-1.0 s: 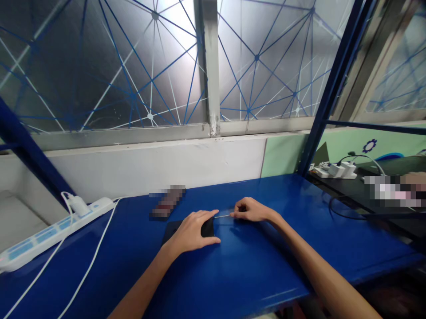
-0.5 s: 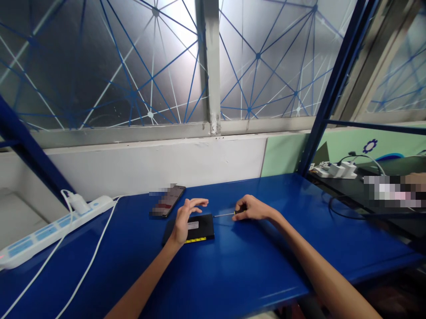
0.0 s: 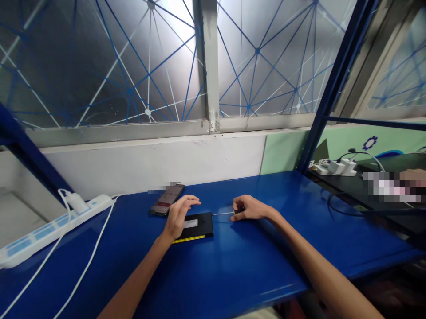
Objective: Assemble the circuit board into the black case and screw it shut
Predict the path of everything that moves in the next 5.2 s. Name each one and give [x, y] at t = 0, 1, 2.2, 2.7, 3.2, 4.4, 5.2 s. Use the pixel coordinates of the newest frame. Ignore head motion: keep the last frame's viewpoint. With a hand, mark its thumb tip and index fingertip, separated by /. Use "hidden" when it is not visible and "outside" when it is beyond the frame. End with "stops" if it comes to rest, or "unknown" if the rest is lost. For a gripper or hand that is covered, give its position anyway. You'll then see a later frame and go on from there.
left hand: [188, 201]/[202, 206] [193, 201]/[207, 210] [194, 201]/[209, 211] [198, 203]/[208, 211] [203, 206]/[207, 213] [209, 218]/[216, 217] [210, 219]/[216, 215]

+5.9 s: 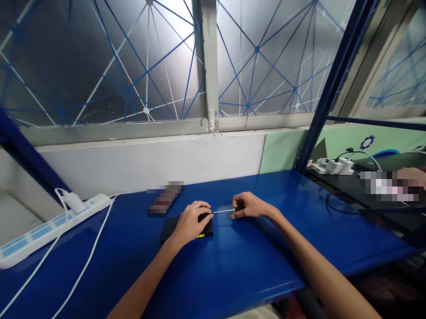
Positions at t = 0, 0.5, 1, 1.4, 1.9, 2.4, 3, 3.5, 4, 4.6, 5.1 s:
screwdriver with black and yellow handle: [233, 210] [237, 202] [237, 214] [233, 223] [233, 223] [233, 222] [233, 223] [233, 223] [232, 223] [234, 217] [235, 218]
left hand: [211, 214]/[212, 217] [212, 209]/[216, 206] [217, 244]/[217, 210] [216, 238]/[216, 210] [216, 237]/[216, 212] [217, 237]/[217, 212] [216, 238]/[217, 213] [216, 237]/[217, 213] [215, 235]/[216, 212] [217, 229]/[217, 208] [218, 227]/[219, 203]
right hand: [232, 219]/[238, 210] [235, 209]/[242, 204] [234, 214]/[244, 220] [230, 224]/[242, 227] [231, 225]/[242, 228] [231, 224]/[242, 228] [231, 225]/[242, 228] [231, 227]/[242, 228] [232, 225]/[240, 229] [232, 213]/[243, 226] [235, 221]/[244, 223]

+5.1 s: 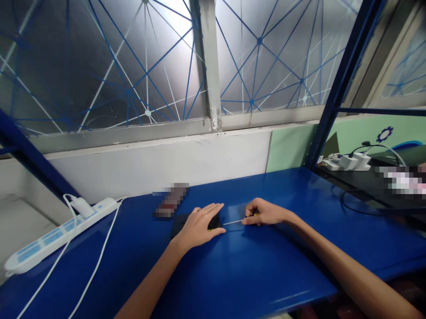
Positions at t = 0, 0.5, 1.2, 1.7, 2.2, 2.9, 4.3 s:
left hand: [225, 230]/[225, 205] [219, 235]/[217, 207] unknown
right hand: [243, 224]/[253, 225] [239, 213]/[248, 228] [239, 225]/[251, 229] [241, 232]/[246, 220] [242, 226]/[251, 225] [239, 219]/[248, 225] [242, 217]/[249, 219]

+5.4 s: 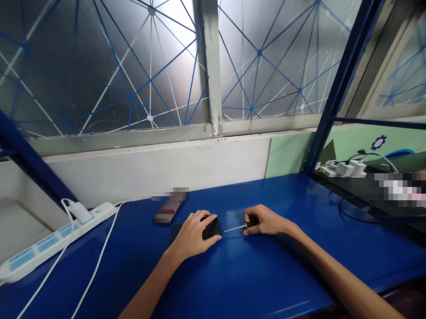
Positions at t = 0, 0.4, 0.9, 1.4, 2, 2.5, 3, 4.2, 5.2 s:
black case with yellow ports: [196, 231] [197, 235] [196, 235] [196, 234] [196, 234] [197, 235] [196, 236] [212, 230] [204, 232]
screwdriver with black and yellow handle: [245, 226] [245, 227] [245, 227] [245, 226] [245, 226] [246, 227] [247, 224] [250, 208] [249, 212]
left hand: [219, 236]/[218, 218] [219, 237]/[220, 218] [220, 237]/[221, 218] [220, 237]/[222, 219] [219, 238]/[224, 226] [223, 240]/[225, 230] [223, 228]/[224, 232] [234, 234]/[231, 216] [212, 243]/[211, 214]
right hand: [245, 235]/[251, 226] [243, 227]/[247, 228] [245, 235]/[250, 227] [247, 234]/[250, 228] [242, 223]/[249, 229] [246, 239]/[251, 230] [247, 235]/[252, 228] [248, 213]/[257, 216] [247, 216]/[255, 218]

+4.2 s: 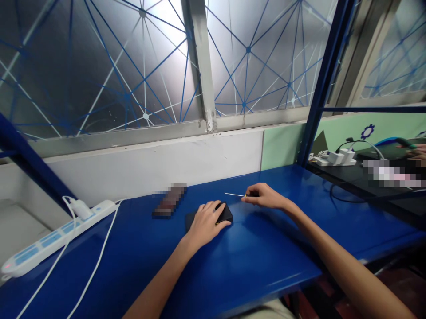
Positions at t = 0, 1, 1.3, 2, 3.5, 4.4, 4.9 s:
black case with yellow ports: [209, 219] [201, 221] [198, 223] [199, 223] [192, 226] stops
screwdriver with black and yellow handle: [244, 196] [244, 200] [243, 199] [242, 199] [238, 214] stops
left hand: [230, 221]/[226, 205] [209, 230]/[208, 204] [211, 226]/[204, 200] [205, 207]/[201, 198] [205, 207]/[205, 217] stops
right hand: [242, 200]/[251, 203] [242, 204]/[250, 206] [241, 203]/[249, 206] [240, 203]/[248, 206] [237, 215]/[253, 216] [236, 215]/[248, 221] [235, 222]/[240, 215]

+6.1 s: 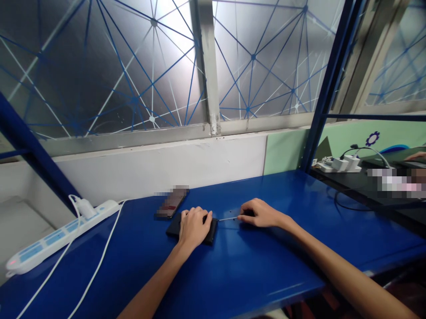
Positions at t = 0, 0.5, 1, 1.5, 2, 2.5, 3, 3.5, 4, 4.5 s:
left hand: [210, 212]/[209, 221] [215, 215]/[215, 221] [217, 248]/[218, 215] [220, 245]/[221, 216] stops

